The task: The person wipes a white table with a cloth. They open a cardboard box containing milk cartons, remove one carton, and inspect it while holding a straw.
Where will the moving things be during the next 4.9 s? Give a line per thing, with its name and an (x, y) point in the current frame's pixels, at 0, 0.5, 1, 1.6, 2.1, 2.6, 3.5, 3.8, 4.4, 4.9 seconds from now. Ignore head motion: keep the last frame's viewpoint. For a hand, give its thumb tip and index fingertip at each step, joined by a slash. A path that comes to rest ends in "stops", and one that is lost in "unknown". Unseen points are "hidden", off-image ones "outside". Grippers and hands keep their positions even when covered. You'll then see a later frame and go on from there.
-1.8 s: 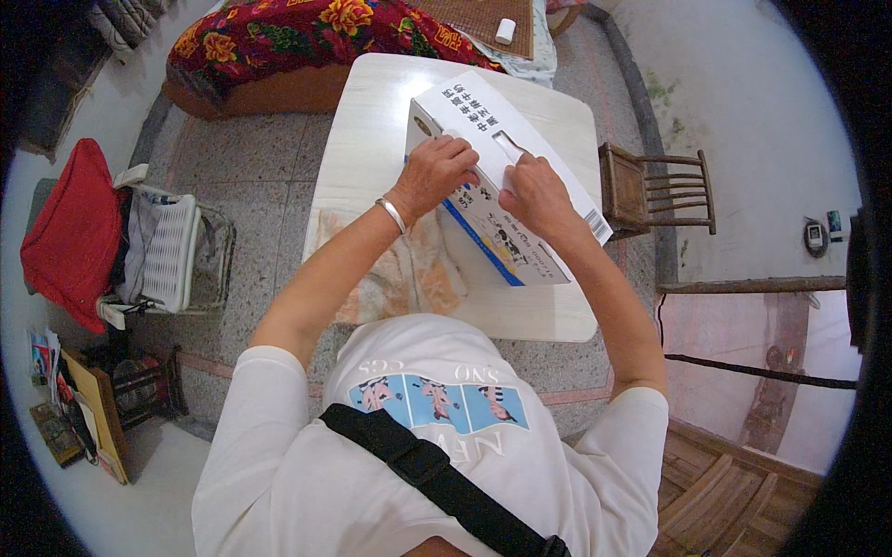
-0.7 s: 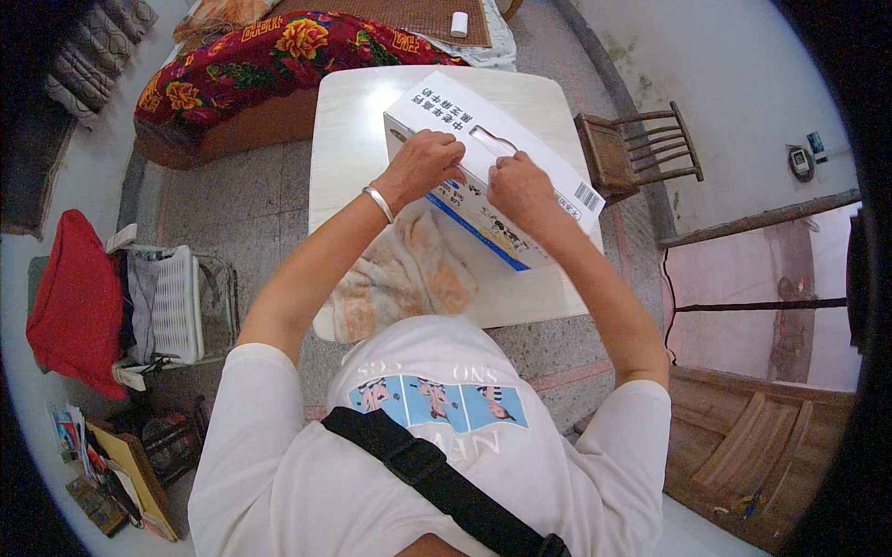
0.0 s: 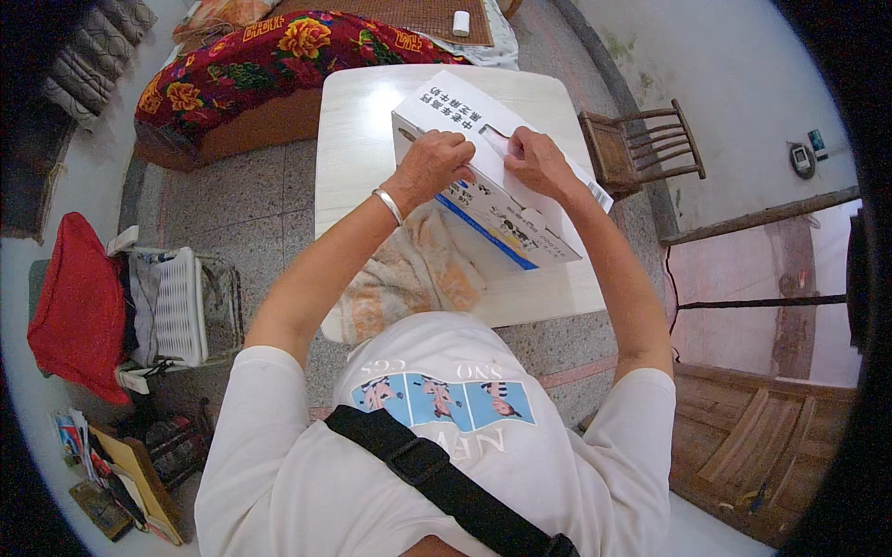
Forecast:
left hand: (470, 177)/(461, 161) (469, 177)/(460, 162) (463, 171)/(460, 160) (428, 159)/(433, 131) (447, 171)/(446, 151) (450, 172)/(451, 156) (450, 179)/(453, 160) (450, 181)/(454, 165) (471, 177)/(459, 164) (476, 181)/(468, 175)
right hand: (506, 156)/(516, 152) (507, 136)/(520, 142) (505, 136)/(519, 143) (506, 148)/(517, 144) (508, 148)/(518, 146) (507, 147)/(517, 145) (506, 148)/(516, 147) (505, 152)/(516, 147) (535, 236)/(541, 205) (538, 220)/(539, 203)

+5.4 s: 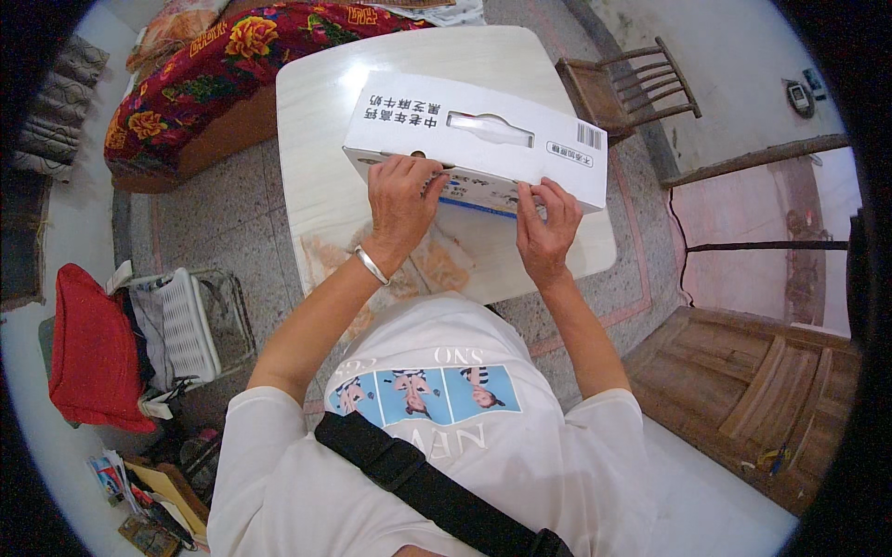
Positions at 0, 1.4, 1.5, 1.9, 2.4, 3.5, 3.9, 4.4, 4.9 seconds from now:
left hand: (443, 179)/(438, 171) (433, 198)/(440, 172) (436, 198)/(443, 171) (435, 199)/(442, 175) (428, 198)/(438, 172) (437, 210)/(446, 169) (437, 205)/(444, 166) stops
right hand: (524, 206)/(523, 185) (518, 192)/(519, 188) (519, 195)/(521, 187) (522, 192)/(520, 187) (520, 192)/(524, 190) (474, 167)/(485, 139) (496, 172)/(481, 138) (501, 169)/(491, 147) (504, 168)/(495, 149)

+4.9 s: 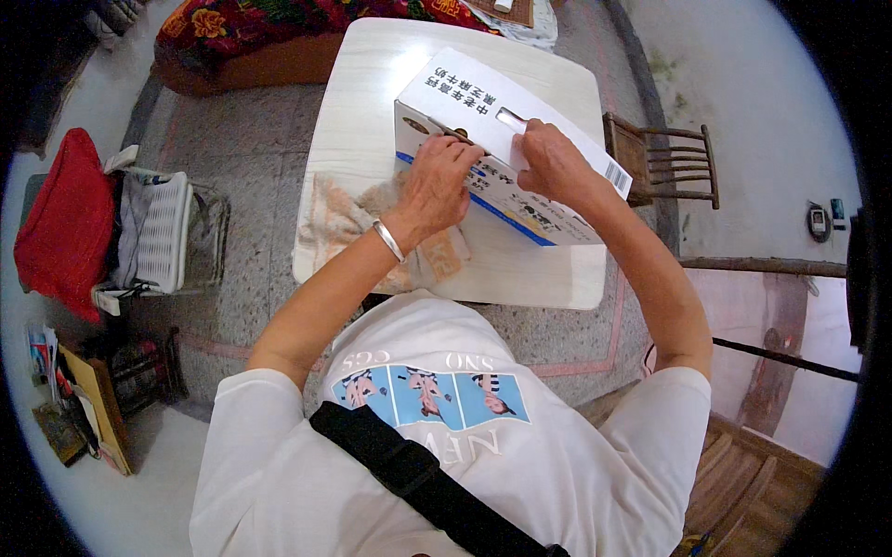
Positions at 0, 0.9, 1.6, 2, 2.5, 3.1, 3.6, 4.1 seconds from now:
left hand: (462, 183)/(481, 153) (467, 186)/(481, 154) (486, 167)/(479, 165) (480, 173)/(483, 158) (481, 185)/(487, 159) (484, 171)/(486, 160) stops

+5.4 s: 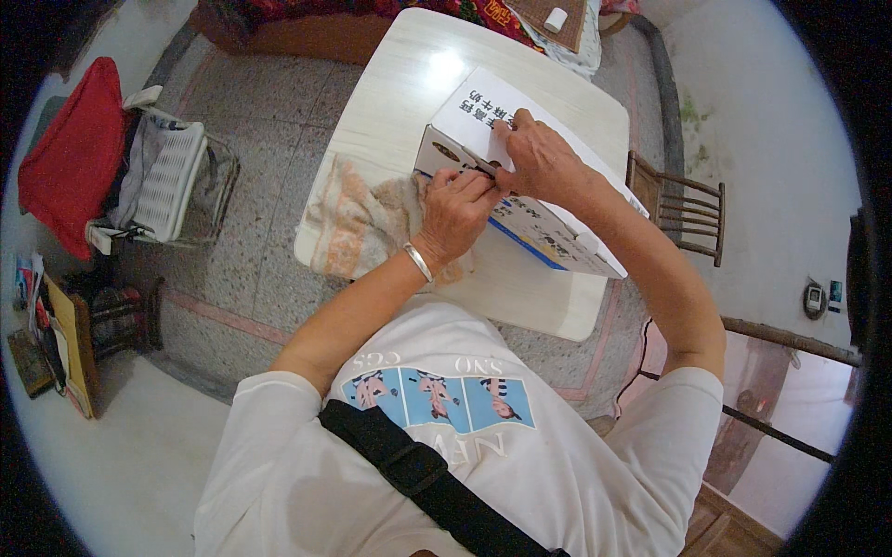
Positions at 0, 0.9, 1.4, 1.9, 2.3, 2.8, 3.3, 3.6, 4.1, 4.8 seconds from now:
white cardboard milk box: (523, 178) (524, 179) (528, 181) (526, 182) (527, 183) (535, 180) stops
left hand: (496, 198)/(501, 189) (493, 206)/(503, 193) (496, 206)/(502, 195) (490, 214)/(501, 196) (494, 211)/(503, 193) (503, 219)/(513, 191) (516, 211)/(519, 199) (517, 213)/(524, 199) (518, 225)/(533, 199) (516, 217)/(521, 191)
right hand: (505, 175)/(508, 131) (482, 142)/(474, 98) (498, 162)/(476, 113) (485, 157)/(466, 108) (486, 160)/(465, 113) (580, 224)/(589, 204) (575, 265)/(577, 250) (590, 249)/(602, 234) (580, 241)/(591, 207) (583, 227)/(583, 203)

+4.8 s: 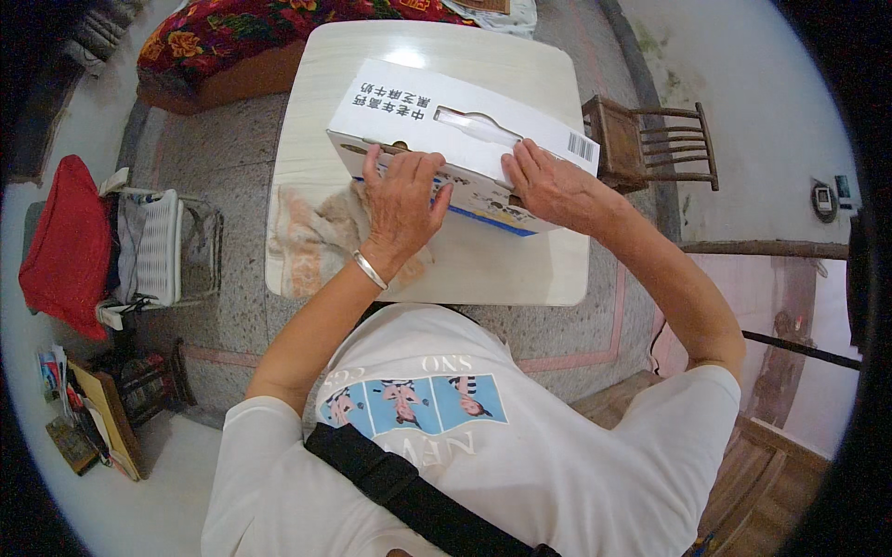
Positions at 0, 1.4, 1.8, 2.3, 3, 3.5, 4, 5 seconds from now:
white cardboard milk box: (463, 146) (464, 149) (470, 149) (464, 145) (455, 145) (446, 149) (442, 157) (445, 170)
left hand: (448, 189)/(441, 160) (405, 150)/(427, 132) (395, 160)/(414, 107) (388, 156)/(354, 81) (392, 158)/(344, 84) (392, 173)/(325, 106) (438, 200)/(425, 170) (421, 193)/(417, 176)
right hand: (528, 178)/(518, 152) (528, 189)/(517, 159) (497, 179)/(503, 154) (453, 171)/(458, 128) (461, 171)/(465, 128) (465, 168)/(462, 127) (452, 175)/(458, 146) (438, 176)/(447, 149)

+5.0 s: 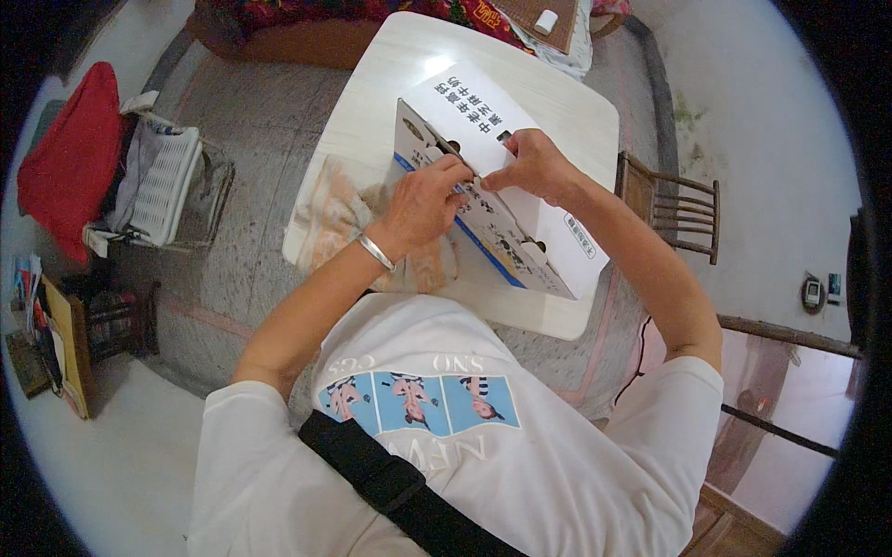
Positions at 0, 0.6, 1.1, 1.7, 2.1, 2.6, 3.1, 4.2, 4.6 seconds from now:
white cardboard milk box: (493, 184) (496, 181) (496, 176) (490, 179) (485, 183) (499, 180) (508, 183) (530, 166) (527, 163)
left hand: (465, 199)/(466, 182) (512, 205)/(480, 184) (510, 207)/(476, 189) (509, 209)/(481, 190) (504, 209)/(477, 190) (501, 204)/(480, 178) (501, 206)/(471, 189) (521, 200)/(513, 166) (515, 197)/(516, 168)
right hand: (486, 188)/(498, 165) (493, 157)/(505, 161) (498, 155)/(505, 163) (490, 148)/(501, 159) (503, 140)/(508, 153) (505, 155)/(510, 151) (555, 99)/(537, 120) (601, 98)/(606, 91) (581, 88)/(589, 101)

